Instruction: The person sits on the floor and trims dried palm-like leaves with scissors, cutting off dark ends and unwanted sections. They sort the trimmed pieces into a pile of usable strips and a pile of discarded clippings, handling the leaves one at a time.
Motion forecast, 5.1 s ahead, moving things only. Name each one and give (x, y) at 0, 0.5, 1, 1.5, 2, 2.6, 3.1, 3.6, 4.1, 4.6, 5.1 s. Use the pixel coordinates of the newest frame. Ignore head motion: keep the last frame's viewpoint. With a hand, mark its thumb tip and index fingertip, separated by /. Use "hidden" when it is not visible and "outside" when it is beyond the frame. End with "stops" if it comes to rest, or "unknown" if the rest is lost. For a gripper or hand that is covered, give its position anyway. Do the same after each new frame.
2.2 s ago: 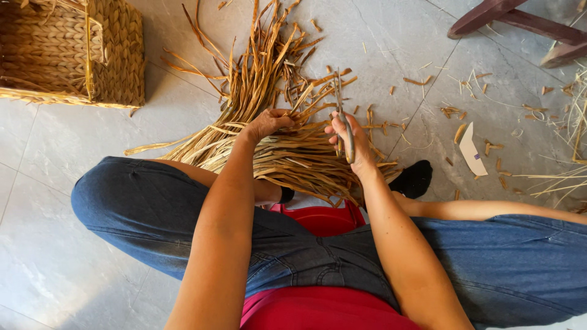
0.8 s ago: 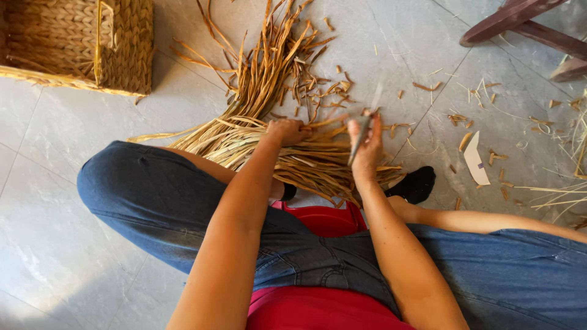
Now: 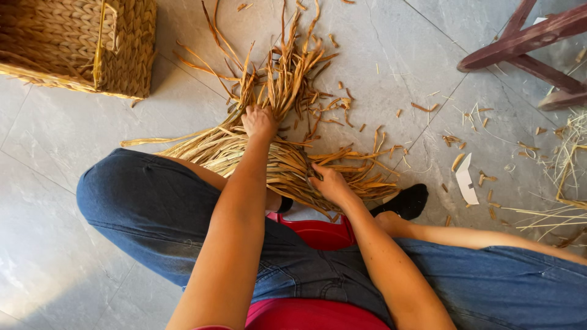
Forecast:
metal scissors: (312, 170) (310, 167) (324, 148) (332, 137) (326, 133) (325, 138) (336, 134) (353, 136) (346, 130) (383, 131) (359, 136)
bundle of dried leaves: (271, 148) (268, 148) (269, 146) (272, 149) (274, 149) (275, 151) (277, 150) (279, 151) (276, 152) (283, 153) (283, 151)
left hand: (275, 117)/(267, 108) (297, 123)/(288, 115) (282, 98)/(290, 104) (290, 105)/(298, 111) (289, 104)/(302, 106) (294, 114)/(300, 118) (298, 123)/(305, 123) (303, 127)/(305, 124) (303, 139)/(304, 133) (320, 128)/(322, 118) (312, 95)/(315, 93)
right hand: (309, 179)/(314, 163) (310, 176)/(312, 160) (321, 158)/(328, 144) (323, 152)/(335, 132) (314, 151)/(331, 130) (317, 150)/(330, 134) (324, 148)/(340, 129) (343, 140)/(348, 128) (339, 139)/(343, 129) (377, 132)/(373, 131) (346, 143)/(356, 127)

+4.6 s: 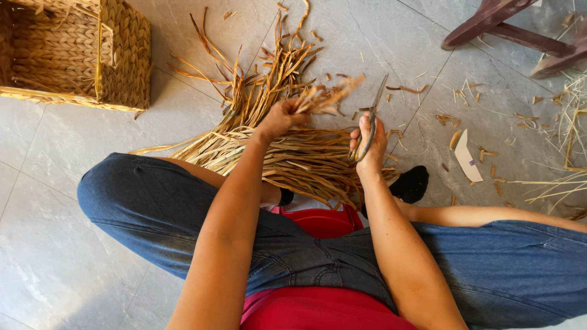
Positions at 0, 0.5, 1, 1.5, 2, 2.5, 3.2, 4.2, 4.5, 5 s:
metal scissors: (371, 116) (347, 123) (329, 123) (337, 116) (360, 125) (332, 122) (342, 118) (345, 130) (330, 134) (398, 109)
left hand: (310, 120)/(312, 111) (297, 88)/(301, 86) (302, 93)/(305, 84) (306, 102)/(310, 97) (291, 88)/(297, 88) (295, 98)/(300, 98) (297, 98)/(302, 99) (285, 95)/(289, 94) (288, 107)/(292, 110) (317, 151)/(307, 132)
right hand: (365, 117)/(362, 117) (335, 130)/(344, 115) (316, 136)/(327, 115) (326, 130)/(337, 111) (355, 122)/(350, 123) (334, 129)/(321, 122) (335, 129)/(332, 123) (347, 127)/(337, 129) (333, 128)/(319, 130) (382, 112)/(386, 106)

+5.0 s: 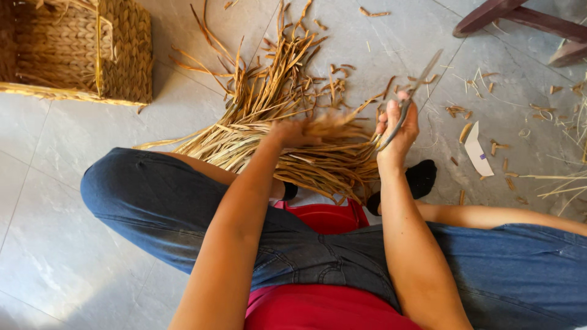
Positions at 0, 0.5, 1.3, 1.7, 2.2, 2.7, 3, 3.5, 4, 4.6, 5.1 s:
metal scissors: (405, 101) (318, 159) (315, 159) (324, 147) (344, 138) (344, 127) (354, 113) (326, 126) (328, 129) (327, 129) (338, 126)
left hand: (322, 145)/(312, 124) (284, 103)/(263, 85) (305, 126)/(300, 110) (291, 88)/(297, 92) (284, 78)/(289, 82) (294, 91)/(295, 94) (290, 87)/(295, 92) (294, 98)/(298, 94) (299, 104)/(300, 101) (296, 98)/(298, 98) (299, 102)/(301, 99)
right hand: (388, 105)/(393, 97) (316, 166)/(319, 151) (317, 168)/(318, 152) (321, 156)/(324, 141) (337, 148)/(343, 136) (333, 131)/(334, 131) (338, 124)/(348, 112) (317, 133)/(321, 126) (317, 135)/(319, 132) (316, 137)/(321, 130) (324, 132)/(329, 127)

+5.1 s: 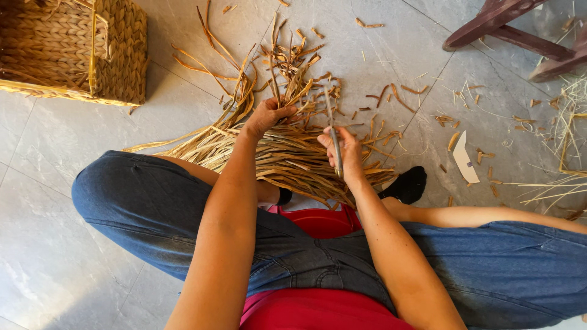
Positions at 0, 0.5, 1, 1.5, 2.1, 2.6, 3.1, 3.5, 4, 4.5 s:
metal scissors: (333, 132) (340, 124) (335, 128) (336, 130) (333, 128) (365, 124) (358, 121) (372, 116) (340, 147) (341, 123)
left hand: (295, 108)/(297, 105) (298, 107)/(302, 107) (302, 115)/(301, 115) (308, 124)/(313, 116) (308, 123)/(313, 114) (298, 104)/(302, 103) (294, 109)/(299, 108) (294, 108)/(299, 109) (289, 97)/(289, 102) (317, 143)/(310, 114)
right hand: (320, 138)/(324, 133) (326, 130)/(335, 121) (322, 136)/(328, 131) (324, 142)/(338, 129) (318, 144)/(331, 122) (356, 121)/(351, 125) (351, 120)/(345, 117) (362, 116)/(359, 116) (333, 150)/(334, 154) (329, 134)/(338, 124)

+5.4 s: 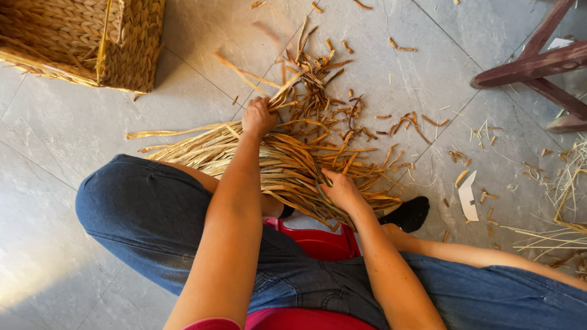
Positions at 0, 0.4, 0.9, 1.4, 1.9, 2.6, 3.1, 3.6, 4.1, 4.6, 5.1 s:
metal scissors: (324, 178) (322, 175) (351, 146) (352, 140) (345, 145) (363, 142) (374, 141) (386, 143) (361, 142) (383, 147) (345, 191)
bundle of dried leaves: (273, 162) (277, 164) (282, 166) (282, 166) (285, 165) (287, 166) (286, 164) (286, 165) (285, 166) (286, 165) (282, 159)
left hand: (275, 113)/(269, 104) (300, 114)/(296, 106) (300, 97)/(299, 96) (303, 107)/(306, 107) (305, 115)/(311, 111) (305, 118)/(310, 114) (307, 127)/(310, 128) (307, 125)/(308, 127) (308, 118)/(309, 119) (312, 115)/(313, 112) (255, 79)/(248, 44)
right hand: (321, 186)/(324, 169) (320, 183)/(323, 166) (341, 155)/(351, 138) (341, 151)/(353, 132) (336, 153)/(348, 136) (357, 145)/(352, 142) (365, 145)/(368, 131) (374, 144)/(375, 139) (344, 157)/(362, 139) (368, 148)/(376, 139) (339, 207)/(344, 182)

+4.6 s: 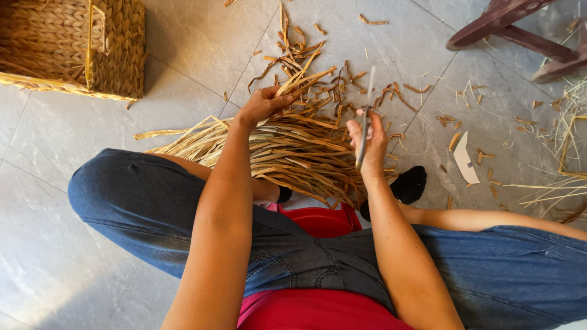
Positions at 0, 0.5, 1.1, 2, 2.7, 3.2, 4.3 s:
metal scissors: (365, 119) (333, 167) (327, 196) hidden (263, 81) outside outside
bundle of dried leaves: (273, 149) (268, 145) (256, 141) (242, 144) (200, 83) (55, 88) (140, 177)
left hand: (293, 100)/(295, 98) (232, 71)/(223, 41) (251, 124)/(235, 96) (287, 131)/(269, 110) (231, 83)/(202, 68) (44, 55)/(24, 60) (159, 169)/(172, 170)
right hand: (350, 122)/(358, 113) (329, 182)/(332, 160) (325, 209)/(332, 199) (342, 156)/(348, 148) (251, 90)/(254, 54) outside (276, 33)/outside

